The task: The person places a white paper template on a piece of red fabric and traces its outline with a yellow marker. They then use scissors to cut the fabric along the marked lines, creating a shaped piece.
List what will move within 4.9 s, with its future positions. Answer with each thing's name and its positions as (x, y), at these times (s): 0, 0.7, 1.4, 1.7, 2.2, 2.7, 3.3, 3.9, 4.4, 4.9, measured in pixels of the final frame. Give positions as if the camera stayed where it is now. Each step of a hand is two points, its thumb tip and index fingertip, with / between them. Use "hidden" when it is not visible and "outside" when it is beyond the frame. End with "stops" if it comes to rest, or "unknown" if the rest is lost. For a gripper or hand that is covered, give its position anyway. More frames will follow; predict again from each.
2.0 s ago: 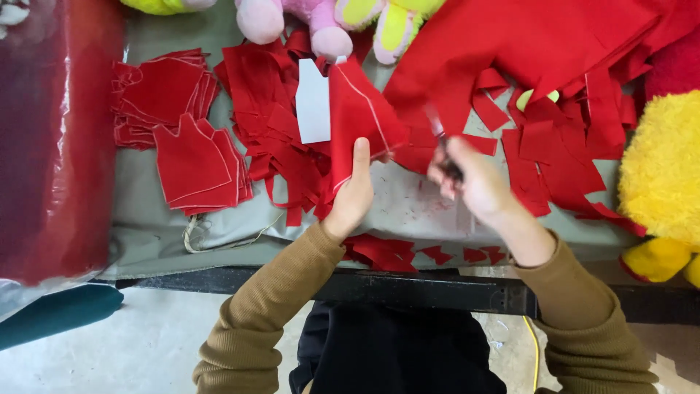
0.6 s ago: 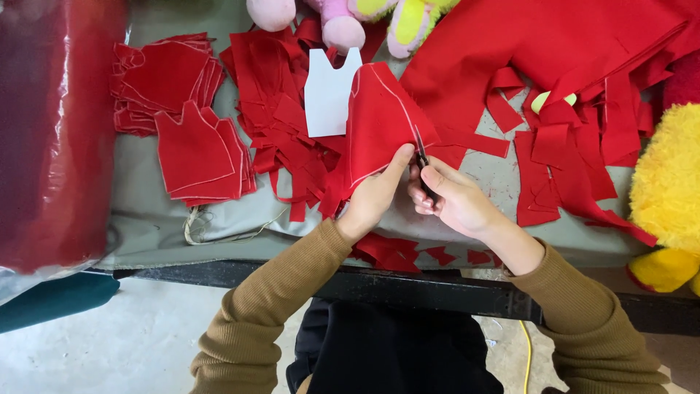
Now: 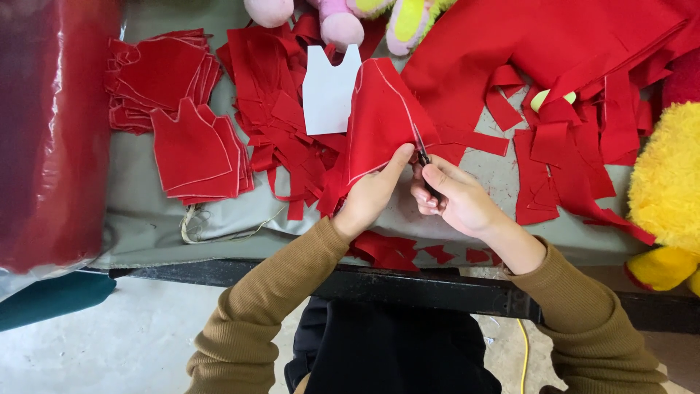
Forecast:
red fabric piece with traced outline: (382, 120) (381, 120) (382, 121) (383, 120) (383, 120) (384, 120) (392, 122) (395, 124) stops
small black-handled scissors: (423, 158) (425, 157) (425, 157) (425, 157) (426, 157) (426, 156) (432, 152) (435, 151) stops
left hand: (416, 149)/(394, 137) (421, 152)/(395, 139) (418, 154)/(396, 144) (421, 152)/(397, 140) (423, 152)/(398, 139) (424, 155)/(398, 141) (423, 167)/(397, 157) (432, 170)/(405, 157) stops
right hand: (427, 167)/(414, 174) (431, 166)/(418, 175) (429, 168)/(415, 175) (430, 167)/(421, 178) (431, 166)/(423, 178) (431, 165)/(423, 178) (436, 162)/(427, 175) (437, 159)/(431, 167) (439, 158)/(438, 164) (441, 158)/(440, 164)

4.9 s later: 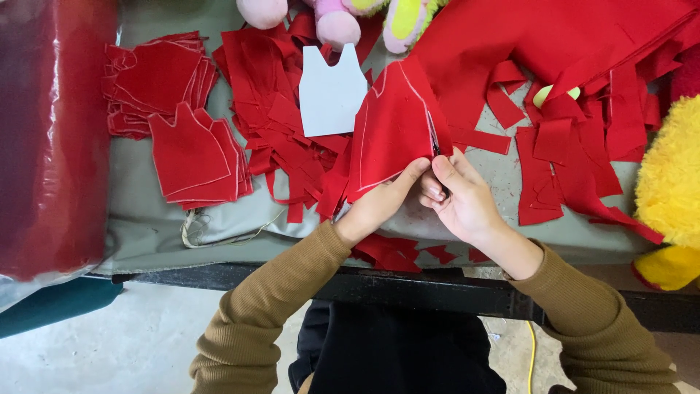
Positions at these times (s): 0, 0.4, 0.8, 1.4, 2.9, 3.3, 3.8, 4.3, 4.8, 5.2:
red fabric piece with traced outline: (395, 125) (398, 128) (400, 127) (402, 128) (407, 134) (408, 136) stops
small black-handled scissors: (436, 150) (439, 149) (441, 148) (442, 146) (448, 144) stops
left hand: (427, 168)/(406, 161) (441, 174)/(416, 158) (444, 173)/(414, 159) (447, 173)/(415, 156) (448, 185)/(429, 174) (437, 180)/(417, 165) (437, 180)/(420, 158) (443, 176)/(425, 145) stops
right hand: (439, 159)/(439, 165) (441, 155)/(434, 147) (442, 153)/(437, 143) (448, 156)/(437, 149) (452, 152)/(444, 147) (453, 152)/(443, 147) (451, 151)/(442, 149) stops

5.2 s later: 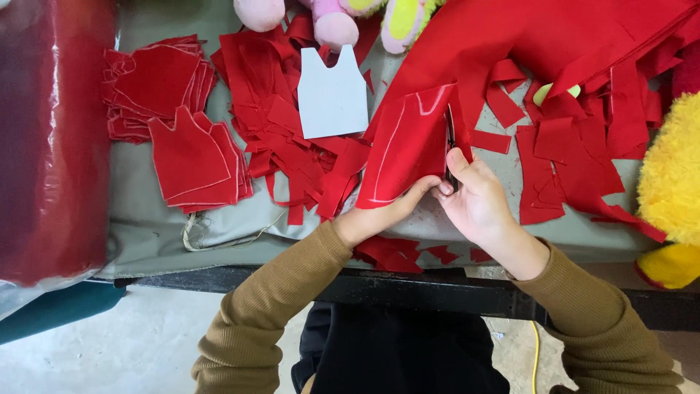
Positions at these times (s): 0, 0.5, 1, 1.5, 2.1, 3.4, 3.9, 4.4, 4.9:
red fabric piece with traced outline: (408, 142) (406, 133) (395, 129) (394, 137) stops
small black-handled scissors: (451, 144) (451, 149) (445, 152) (429, 162) (430, 154) stops
left hand: (444, 180)/(423, 143) (427, 166)/(409, 134) (407, 155)/(396, 134) (395, 149)/(393, 138) (415, 178)/(395, 171) (418, 162)/(416, 171) (418, 154)/(415, 161) (419, 154)/(414, 162) (420, 155)/(418, 168)
right hand: (454, 148)/(445, 153) (453, 151)/(447, 149) (447, 157)/(438, 156) (429, 165)/(417, 157) (433, 165)/(417, 173) stops

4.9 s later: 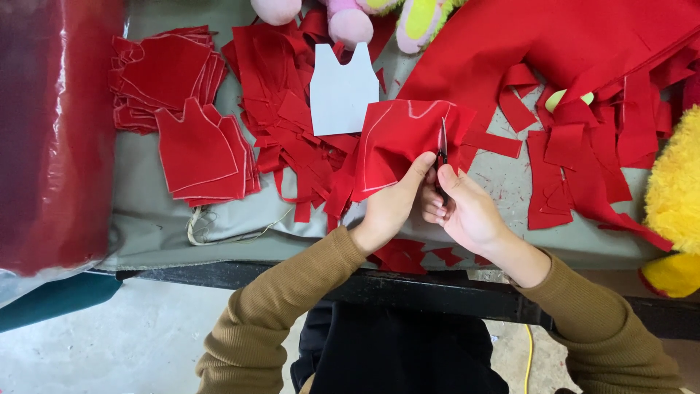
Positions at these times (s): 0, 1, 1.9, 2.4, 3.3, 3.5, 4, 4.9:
red fabric piece with traced outline: (404, 139) (347, 112) (398, 135) (400, 144) (402, 145) (403, 145) (406, 143) (411, 145)
small black-handled scissors: (443, 156) (446, 164) (442, 159) (443, 158) (445, 157) (446, 158) (449, 154) (459, 148)
left hand: (434, 156)/(430, 169) (395, 125)/(369, 151) (421, 164)/(402, 159) (426, 175)/(422, 183) (432, 178)/(417, 178) (434, 179)/(412, 176) (435, 168)/(407, 159) (444, 162)/(416, 150)
right hand: (443, 166)/(426, 177) (455, 162)/(440, 169) (447, 164)/(433, 180) (444, 167)/(433, 180) (445, 166)/(437, 179) (446, 165)/(437, 178) (451, 162)/(442, 176) (457, 154)/(447, 166)

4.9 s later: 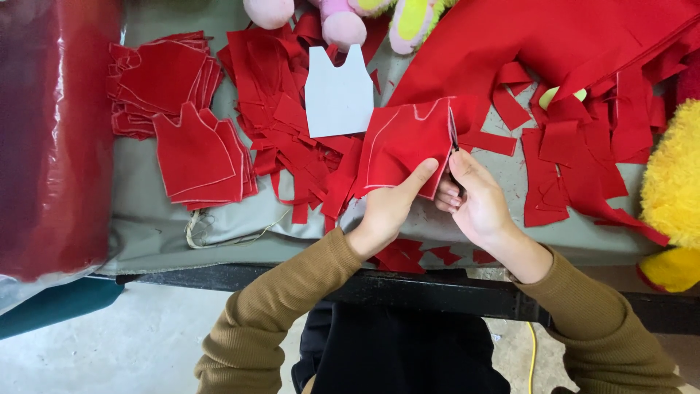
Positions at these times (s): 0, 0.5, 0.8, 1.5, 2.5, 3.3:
red fabric piece with traced outline: (407, 146) (409, 148) (411, 148) (412, 152) (415, 156) (426, 152)
small black-handled scissors: (455, 148) (457, 147) (460, 146) (461, 146) (469, 138) (521, 129)
left hand: (440, 162)/(413, 151) (446, 165)/(414, 150) (442, 172)/(413, 157) (444, 179)/(417, 159) (455, 169)/(421, 154) (446, 183)/(421, 160)
right hand: (453, 154)/(443, 165) (456, 154)/(446, 164) (459, 153)/(452, 166) (461, 151)/(456, 165) (473, 143)/(467, 165) (494, 131)/(478, 147)

